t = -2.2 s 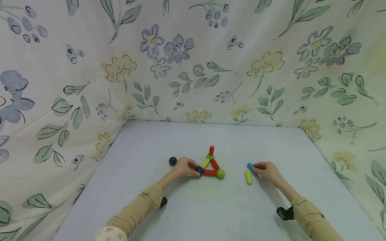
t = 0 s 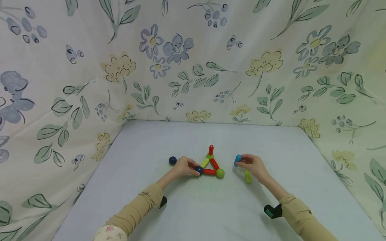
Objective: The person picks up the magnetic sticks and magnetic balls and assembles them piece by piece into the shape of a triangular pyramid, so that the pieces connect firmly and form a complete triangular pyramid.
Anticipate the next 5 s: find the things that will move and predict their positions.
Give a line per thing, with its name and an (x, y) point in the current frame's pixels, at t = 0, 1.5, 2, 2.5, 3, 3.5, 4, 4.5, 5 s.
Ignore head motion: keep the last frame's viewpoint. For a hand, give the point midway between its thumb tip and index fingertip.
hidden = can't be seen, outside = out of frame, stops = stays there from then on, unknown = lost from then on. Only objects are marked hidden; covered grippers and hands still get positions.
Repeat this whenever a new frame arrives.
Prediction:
light blue magnetic stick: (238, 160) (222, 165) (222, 166) (222, 163) (221, 159) (221, 157) (221, 158) (217, 154) (207, 148)
red magnetic stick: (211, 150) (211, 150) (211, 150) (209, 149) (203, 151) (201, 153) (201, 153) (197, 156) (200, 164)
left hand: (199, 172) (199, 172) (199, 172) (199, 174) (202, 178) (197, 169) (200, 159) (198, 163) (198, 172)
right hand: (238, 161) (222, 168) (222, 174) (222, 172) (223, 166) (224, 167) (211, 178) (211, 179) (222, 169)

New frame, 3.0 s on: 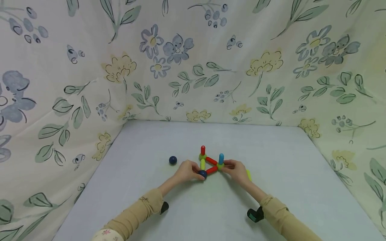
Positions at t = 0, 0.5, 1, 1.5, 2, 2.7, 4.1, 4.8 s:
light blue magnetic stick: (221, 159) (221, 157) (221, 157) (217, 154) (207, 148) stops
red magnetic stick: (203, 151) (201, 153) (201, 153) (197, 155) (200, 164) stops
left hand: (202, 177) (198, 169) (200, 159) (198, 163) (198, 172) stops
right hand: (223, 166) (224, 166) (211, 178) (211, 178) (222, 169) (221, 171) (237, 165) (250, 170)

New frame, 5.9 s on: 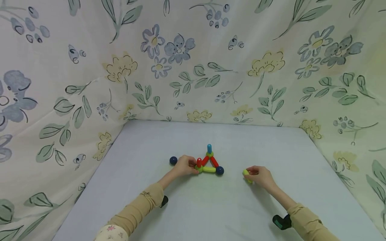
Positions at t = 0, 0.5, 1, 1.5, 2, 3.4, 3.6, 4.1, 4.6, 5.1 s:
yellow-green magnetic stick: (248, 176) (245, 171) (237, 164) (228, 160) (221, 163) stops
left hand: (198, 170) (198, 170) (198, 170) (198, 170) (198, 170) (204, 163) (205, 163) (205, 163) (205, 159) (205, 148)
right hand: (247, 176) (244, 171) (238, 164) (228, 160) (222, 165) (220, 166) (220, 166) stops

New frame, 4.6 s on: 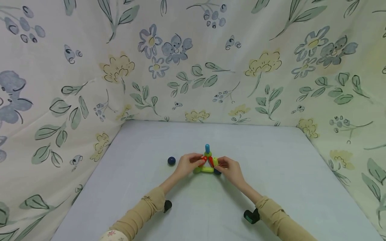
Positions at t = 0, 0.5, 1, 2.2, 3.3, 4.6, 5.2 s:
dark blue magnetic ball: (171, 161) (171, 161) (171, 161) (171, 161) (172, 161) (210, 150) (211, 152)
left hand: (203, 159) (203, 148) (211, 152) (188, 151) (171, 160) (209, 149) (212, 152)

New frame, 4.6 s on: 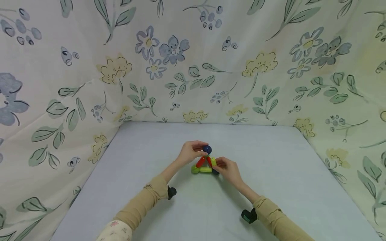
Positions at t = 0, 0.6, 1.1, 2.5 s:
left hand: (207, 150) (210, 152) (209, 154) (198, 166)

